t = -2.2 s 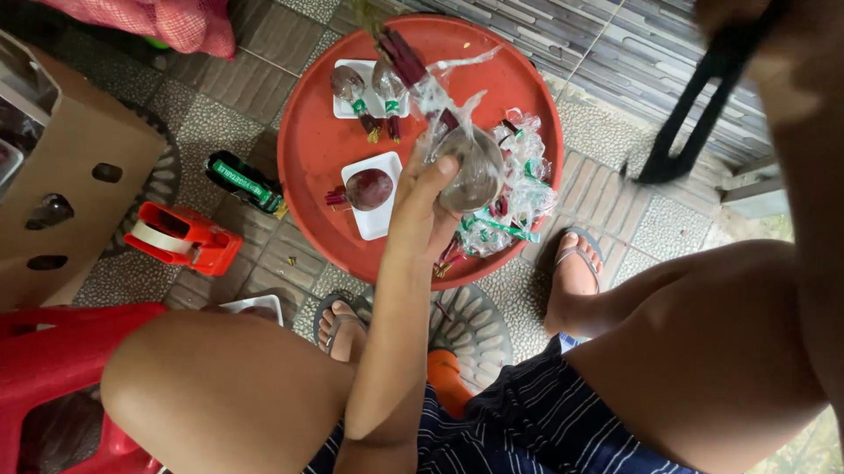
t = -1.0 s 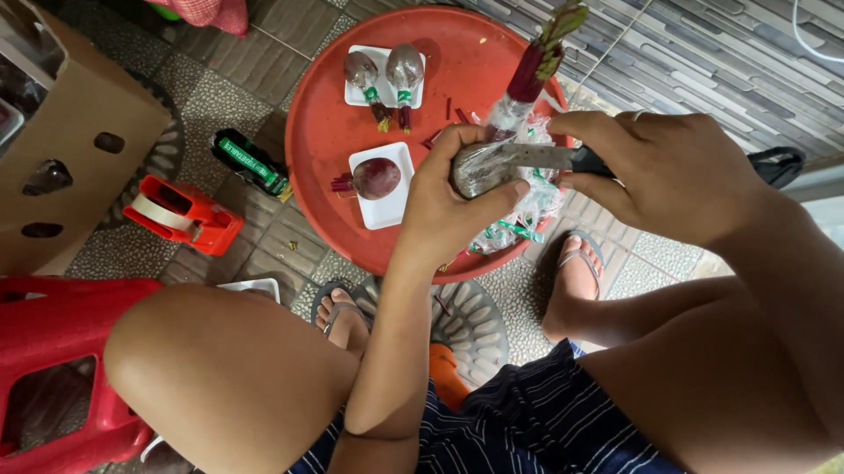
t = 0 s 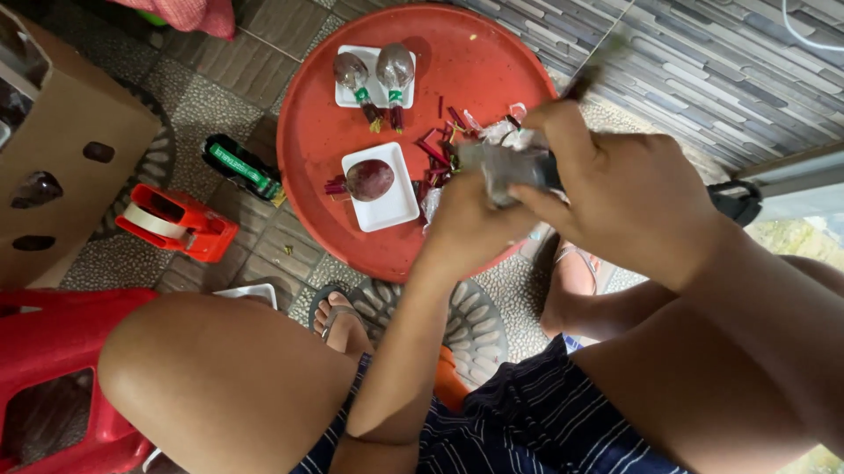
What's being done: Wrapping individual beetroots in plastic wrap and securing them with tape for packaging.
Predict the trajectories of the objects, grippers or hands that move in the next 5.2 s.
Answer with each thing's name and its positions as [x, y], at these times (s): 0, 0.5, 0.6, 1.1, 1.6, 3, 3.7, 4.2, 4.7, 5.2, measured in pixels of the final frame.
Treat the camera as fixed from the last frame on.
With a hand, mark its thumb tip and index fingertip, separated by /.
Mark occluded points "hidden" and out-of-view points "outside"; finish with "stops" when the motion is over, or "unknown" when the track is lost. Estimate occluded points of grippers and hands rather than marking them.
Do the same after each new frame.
large brownish beetroot with stalks: [504, 182] [496, 182] [514, 185] [518, 121] [517, 157] [469, 166] [498, 169] [428, 164] [459, 169] [481, 159]
black utility knife: [620, 182] [642, 103] [602, 117] [625, 112] [620, 123] [595, 145] [681, 120] [843, 23] [663, 80] [604, 125]
clear plastic wrap: [506, 169] [501, 150] [513, 152] [498, 132] [514, 128] [505, 105] [648, 93] [599, 94] [563, 94] [507, 179]
left hand: [541, 206]/[536, 184] [470, 142]/[488, 132] [484, 145]/[509, 143] [414, 145]/[449, 129] [433, 135]/[435, 119] [422, 145]/[469, 117] [479, 146]/[520, 148] [403, 135]/[463, 149] [425, 135]/[479, 137] [481, 160]/[471, 118]
right hand: [525, 186]/[545, 126] [573, 124]/[572, 88] [535, 132]/[544, 101] [598, 22]/[604, 23] [579, 67]/[569, 57] [545, 139]/[542, 130] [668, 56]/[663, 35] [768, 31]/[755, 2] [595, 65]/[591, 34] [550, 49]/[547, 43]

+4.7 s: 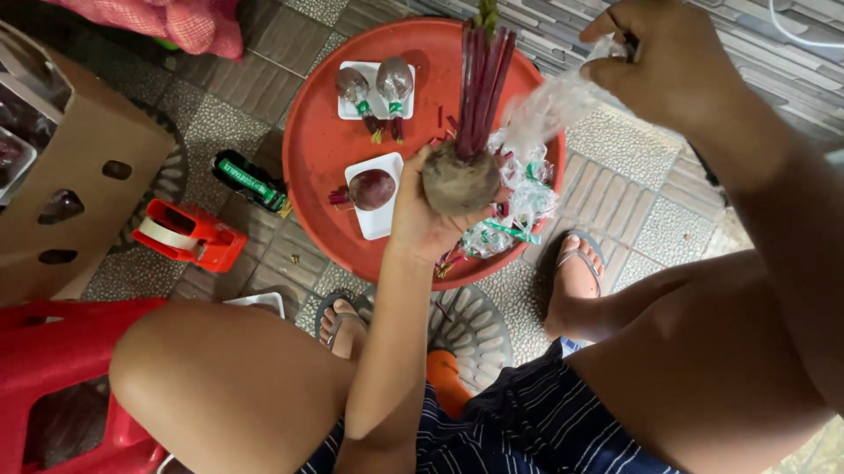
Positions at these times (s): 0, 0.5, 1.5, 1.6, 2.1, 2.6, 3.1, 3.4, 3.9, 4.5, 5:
large brownish beetroot with stalks: [460, 179] [479, 169] [466, 191] [460, 187] [451, 184] [459, 184] [456, 187] [462, 181] [457, 236] [409, 216] [417, 217]
black utility knife: [659, 86] [596, 133] [563, 231] [547, 232] [546, 223] [544, 220] [550, 205] [580, 189] [582, 159] [504, 208] [504, 208]
clear plastic wrap: [554, 105] [517, 181] stops
white foam tray: [376, 198] [376, 198] [376, 198] [376, 198] [376, 198] [376, 198] [376, 198] [376, 198] [376, 198] [362, 199] [358, 198]
left hand: [425, 148]/[479, 147] [479, 171]/[469, 129] [477, 157]/[473, 148] [483, 161]/[480, 146] [478, 152]/[473, 131] [491, 160]/[478, 143] [502, 165]/[493, 142] [492, 165]/[484, 147] [430, 214]/[437, 215] [385, 209]/[384, 219] [392, 203]/[387, 218]
right hand: [590, 74]/[586, 44] [540, 62]/[539, 56] [503, 185]/[490, 136] [494, 198]/[473, 139] [500, 180]/[494, 130] [500, 170]/[495, 147] [506, 155]/[511, 142] [531, 141]/[539, 137] [563, 152]/[557, 131] [408, 206]/[425, 181] [396, 202]/[428, 170]

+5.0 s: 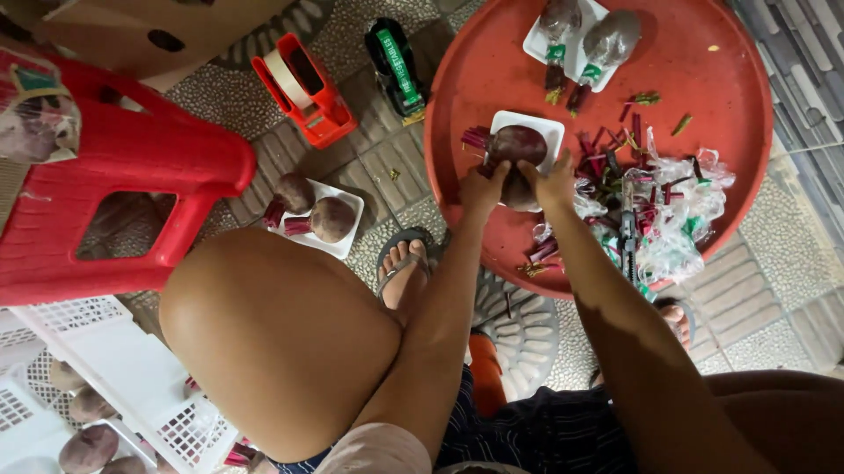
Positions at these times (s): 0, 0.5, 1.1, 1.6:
large brownish beetroot with stalks: [522, 190] [530, 183] [602, 130] [411, 226]
white foam tray: [522, 158] [523, 157] [548, 198] [376, 334]
purple beetroot with short stalks: [516, 147] [520, 136] [560, 83] [321, 232]
left hand: [510, 162]/[489, 172] [523, 153]/[504, 161] [557, 84]/[545, 39] [294, 171]/[332, 154]
right hand: [513, 163]/[562, 147] [530, 150]/[558, 142] unknown

